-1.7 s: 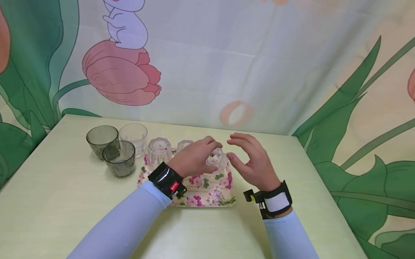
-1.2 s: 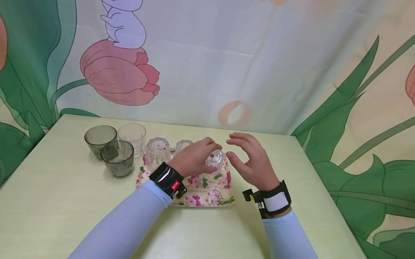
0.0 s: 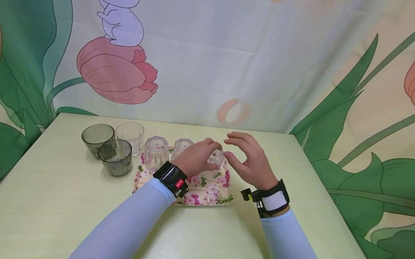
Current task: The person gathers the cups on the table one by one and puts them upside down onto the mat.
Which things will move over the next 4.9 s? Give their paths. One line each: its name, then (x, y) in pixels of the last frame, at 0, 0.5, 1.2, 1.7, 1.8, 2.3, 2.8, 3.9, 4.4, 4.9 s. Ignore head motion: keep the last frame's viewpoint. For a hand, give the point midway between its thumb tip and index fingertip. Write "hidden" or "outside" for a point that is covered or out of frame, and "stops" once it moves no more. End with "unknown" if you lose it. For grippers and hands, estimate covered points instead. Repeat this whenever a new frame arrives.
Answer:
left hand: (215, 156) (213, 157) (214, 152) (213, 151) (214, 150) (212, 146) (210, 147) (193, 147) (188, 146) (189, 150)

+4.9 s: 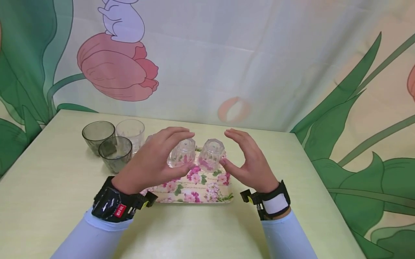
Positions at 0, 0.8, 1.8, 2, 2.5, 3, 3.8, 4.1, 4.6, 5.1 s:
left hand: (190, 148) (188, 147) (159, 141) (150, 140) (138, 144) (135, 146) stops

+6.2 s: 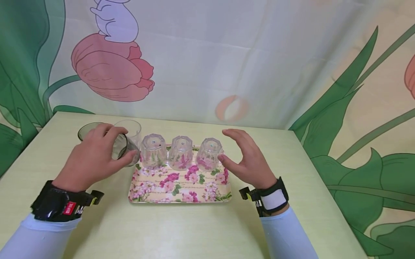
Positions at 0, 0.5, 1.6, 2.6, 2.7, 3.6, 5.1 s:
smoky gray faceted cup: (124, 150) (136, 149) (164, 147) (189, 156) (191, 157) (194, 160) (207, 151)
left hand: (134, 142) (142, 141) (162, 142) (185, 151) (186, 152) (189, 154) (178, 148)
right hand: (215, 143) (214, 143) (214, 144) (202, 156) (201, 158) (199, 159) (211, 148)

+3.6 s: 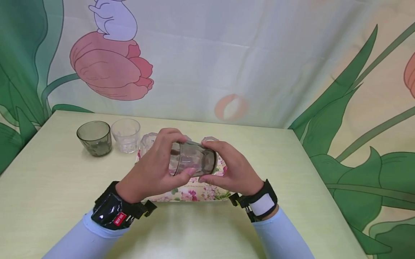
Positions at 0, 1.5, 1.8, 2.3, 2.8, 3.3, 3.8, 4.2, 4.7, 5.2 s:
smoky gray faceted cup: (193, 159) (206, 149) (210, 152) (212, 155) (212, 157) (212, 164) (210, 168) (208, 172) stops
left hand: (187, 153) (177, 146) stops
right hand: (198, 158) (210, 146) (211, 145) (211, 146) (209, 146) (206, 151) (204, 157) (202, 159) stops

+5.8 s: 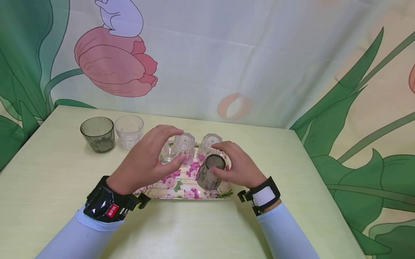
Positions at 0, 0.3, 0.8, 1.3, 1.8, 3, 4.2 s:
right hand: (206, 154) (209, 150) (209, 145) (206, 143) (207, 144) stops

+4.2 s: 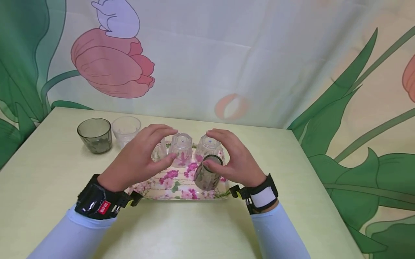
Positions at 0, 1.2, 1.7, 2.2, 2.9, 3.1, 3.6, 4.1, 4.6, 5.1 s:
clear faceted cup: (126, 132) (126, 132) (126, 132) (126, 132) (126, 132) (126, 132) (126, 132) (142, 128) (144, 126) (144, 120)
left hand: (175, 142) (146, 127) (144, 128) (144, 129) (143, 129) (143, 129) (143, 130) (144, 131) (144, 131) (143, 124)

